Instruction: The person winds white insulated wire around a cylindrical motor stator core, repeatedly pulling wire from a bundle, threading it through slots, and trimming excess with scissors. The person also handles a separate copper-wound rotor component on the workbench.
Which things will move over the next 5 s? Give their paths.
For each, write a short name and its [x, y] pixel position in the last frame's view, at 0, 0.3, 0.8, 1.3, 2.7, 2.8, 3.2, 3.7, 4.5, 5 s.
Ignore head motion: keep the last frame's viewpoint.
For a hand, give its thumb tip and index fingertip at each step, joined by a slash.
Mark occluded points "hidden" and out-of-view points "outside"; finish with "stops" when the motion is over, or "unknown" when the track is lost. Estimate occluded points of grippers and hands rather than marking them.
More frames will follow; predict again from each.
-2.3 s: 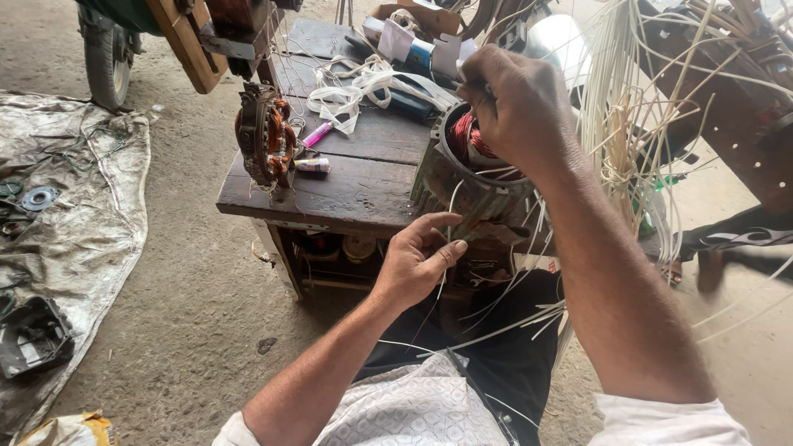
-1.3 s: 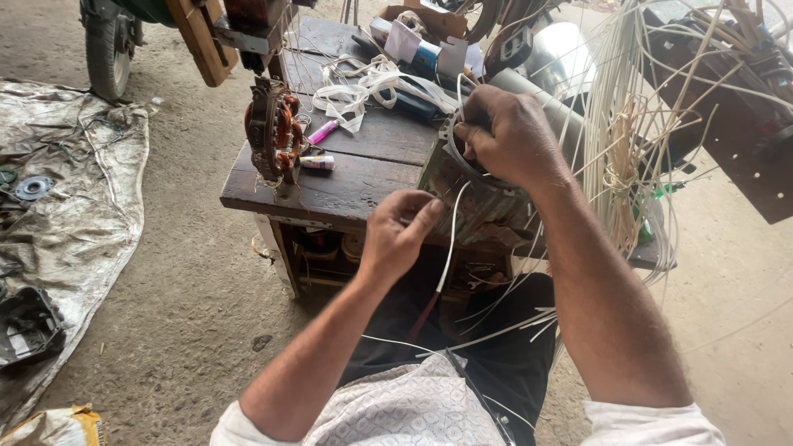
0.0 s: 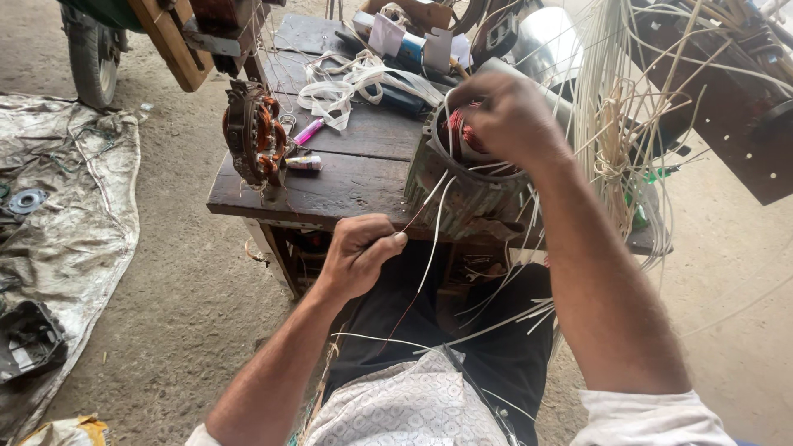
short white-sleeved copper wire: [429, 198] [422, 212] [423, 210] [421, 207] [420, 184] [423, 192] [424, 202] [417, 171] [423, 175] [427, 182]
left hand: [403, 237]/[390, 252] [379, 263]/[367, 279] [359, 260]/[355, 279] [342, 243]/[348, 258] [321, 157]/[323, 173] [325, 167]/[330, 182] [393, 232]/[394, 216] [406, 169]/[418, 166] [359, 159]/[370, 157] [388, 182]/[382, 164]
right hand: [457, 112]/[448, 103] [476, 101]/[455, 93] [477, 128]/[450, 120] [474, 127]/[453, 122] [478, 127]/[457, 125] [479, 127]/[457, 124] [476, 127]/[455, 125] [478, 126]/[457, 117] stops

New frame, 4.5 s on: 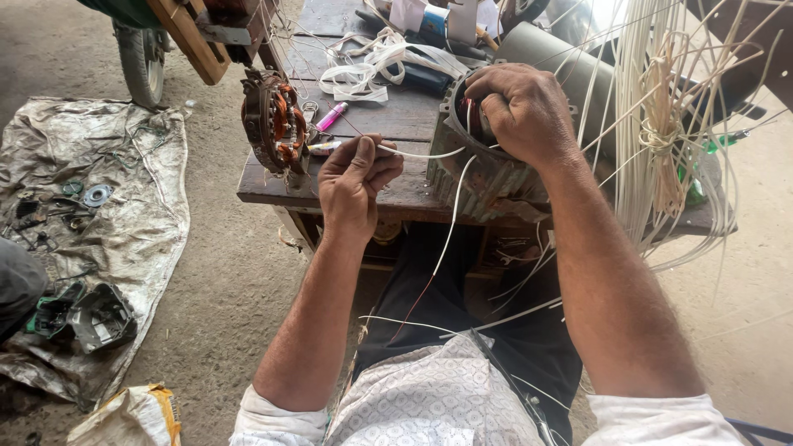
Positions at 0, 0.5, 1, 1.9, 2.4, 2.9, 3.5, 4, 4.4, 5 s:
short white-sleeved copper wire: [416, 156] [421, 162] [422, 161] [418, 172] [416, 173] [409, 157] [414, 165] stops
long white-sleeved copper wire: [452, 224] [452, 224] [452, 224] [452, 224] [452, 224] [452, 224] [452, 224] [466, 156] [433, 196] [446, 217]
left hand: [364, 143]/[376, 140] [393, 165]/[386, 146] [378, 158]/[385, 154] [386, 164]/[392, 162] [382, 165]/[388, 165] [345, 142]/[349, 139] [385, 187]/[392, 179] [454, 155]/[459, 150] [429, 208]/[444, 193] [391, 321]/[386, 280]
right hand: [490, 101]/[469, 92] [489, 101]/[469, 92] [517, 82]/[493, 55] [455, 113]/[462, 84] [465, 97]/[470, 87] [466, 102]/[472, 79] [464, 105]/[473, 74] [444, 109]/[475, 92] [448, 109]/[476, 89] [461, 90]/[491, 67]

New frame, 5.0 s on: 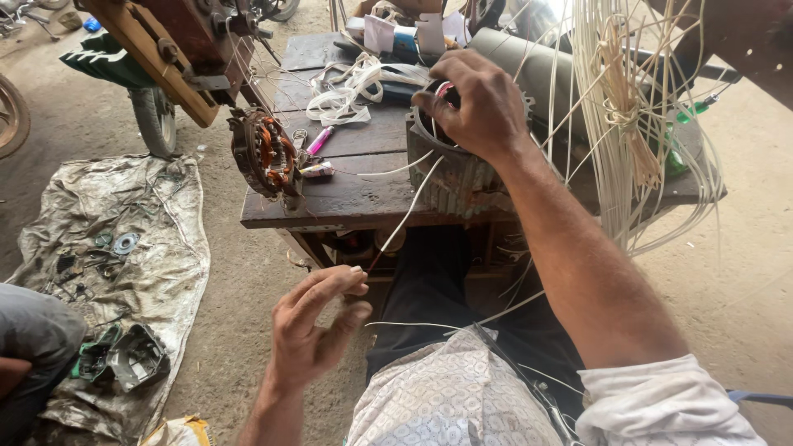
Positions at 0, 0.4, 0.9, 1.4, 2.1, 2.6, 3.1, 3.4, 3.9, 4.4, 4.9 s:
large metal scissors: [534, 387] [534, 387] [536, 386] [544, 387] [460, 319] [428, 314] [417, 316] [433, 313] [532, 356] [548, 401] [555, 406]
left hand: [368, 309]/[360, 273] [363, 305]/[364, 275] [391, 306]/[393, 299] [405, 320]/[408, 312] [397, 314]/[404, 319] [357, 308]/[376, 314] [361, 308]/[384, 309] [364, 312]/[386, 321] [343, 208]/[350, 220] [318, 183]/[316, 177] [377, 208]/[374, 202]
right hand: [412, 99]/[436, 75] [520, 242]/[526, 237] [563, 429]/[555, 399] [572, 433]/[576, 424] [486, 384]/[493, 337] [450, 377]/[466, 349] [438, 372]/[453, 357] [446, 366]/[470, 366] [541, 405]/[560, 398] outside/[575, 426] [568, 408]/[573, 379]

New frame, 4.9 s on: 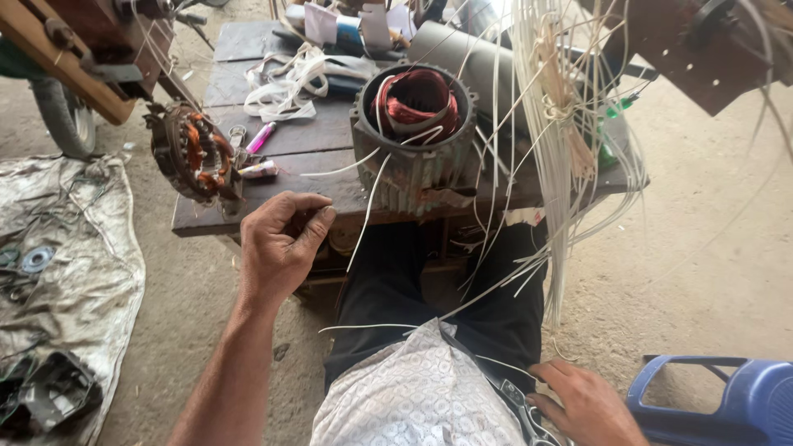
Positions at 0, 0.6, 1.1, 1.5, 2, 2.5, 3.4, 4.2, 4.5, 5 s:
tied bundle of cream sleeving pieces: [556, 114] [556, 114] [556, 114] [556, 114] [556, 114] [556, 114] [556, 114] [545, 110] [559, 101] [573, 111]
left hand: [329, 210]/[327, 203] [414, 84]/[410, 65] [502, 296]/[503, 281] [508, 229]/[503, 193] [523, 159]/[505, 131] [555, 110]/[556, 97] [506, 142]/[516, 136] [530, 222]/[537, 202] [533, 225]/[540, 205] [548, 144]/[555, 130]
right hand: [530, 399]/[534, 370] [482, 359]/[481, 338] [561, 237]/[556, 237] [562, 187]/[565, 180] [546, 106]/[549, 101] [505, 131]/[519, 100] [649, 279]/[654, 277] [528, 150]/[529, 138] [541, 160]/[548, 147] [556, 160]/[565, 152]

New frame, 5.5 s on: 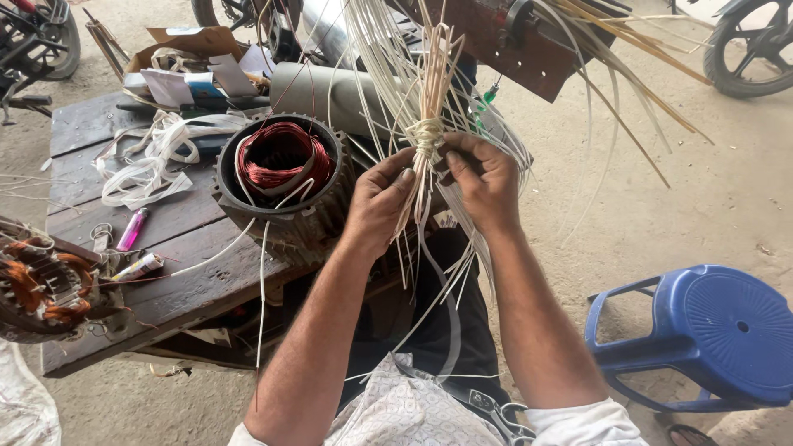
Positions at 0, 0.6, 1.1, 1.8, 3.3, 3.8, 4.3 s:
tied bundle of cream sleeving pieces: [428, 134] [428, 134] [438, 145] [433, 141] [438, 141] [443, 145] [444, 145]
left hand: [412, 171]/[419, 151] [412, 171]/[422, 152] [411, 170]/[421, 151] [408, 166]/[419, 148] [406, 176]/[421, 153] [429, 178]/[426, 148] [430, 179]/[409, 137]
right hand: [446, 154]/[442, 142] [440, 150]/[438, 140] [460, 184]/[466, 164] [446, 186]/[448, 185] [417, 192]/[406, 186] [448, 173]/[454, 168] [451, 237]/[456, 244]

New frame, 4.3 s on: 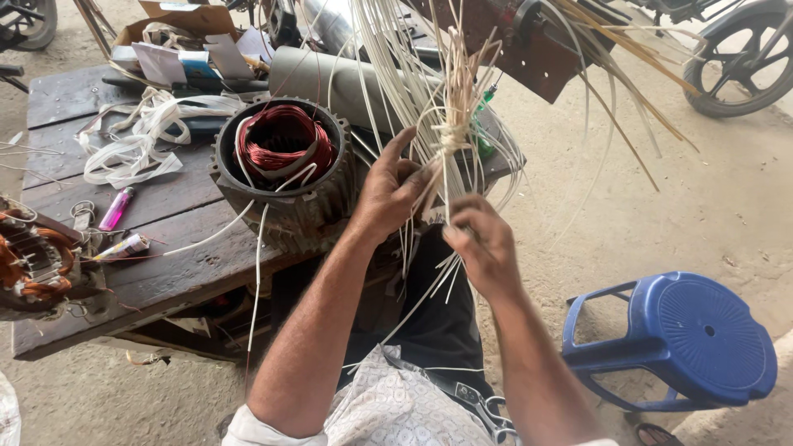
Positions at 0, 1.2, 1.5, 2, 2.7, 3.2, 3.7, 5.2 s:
tied bundle of cream sleeving pieces: [454, 136] [471, 160] [442, 157] [426, 151] [422, 143] [430, 156] [417, 143] [423, 146]
left hand: [430, 173]/[411, 131] [437, 152]/[476, 149] [462, 164]/[454, 159] [437, 150]/[436, 150] [429, 150]/[430, 137] [446, 163]/[443, 153] [431, 136]/[427, 139] [438, 142]/[436, 136]
right hand: [450, 231]/[454, 239] [556, 138]/[539, 155] [559, 168]/[540, 177] [589, 212]/[570, 222] [561, 216]/[567, 212] [451, 214]/[450, 213] [446, 274]/[448, 273] [468, 251]/[475, 249]

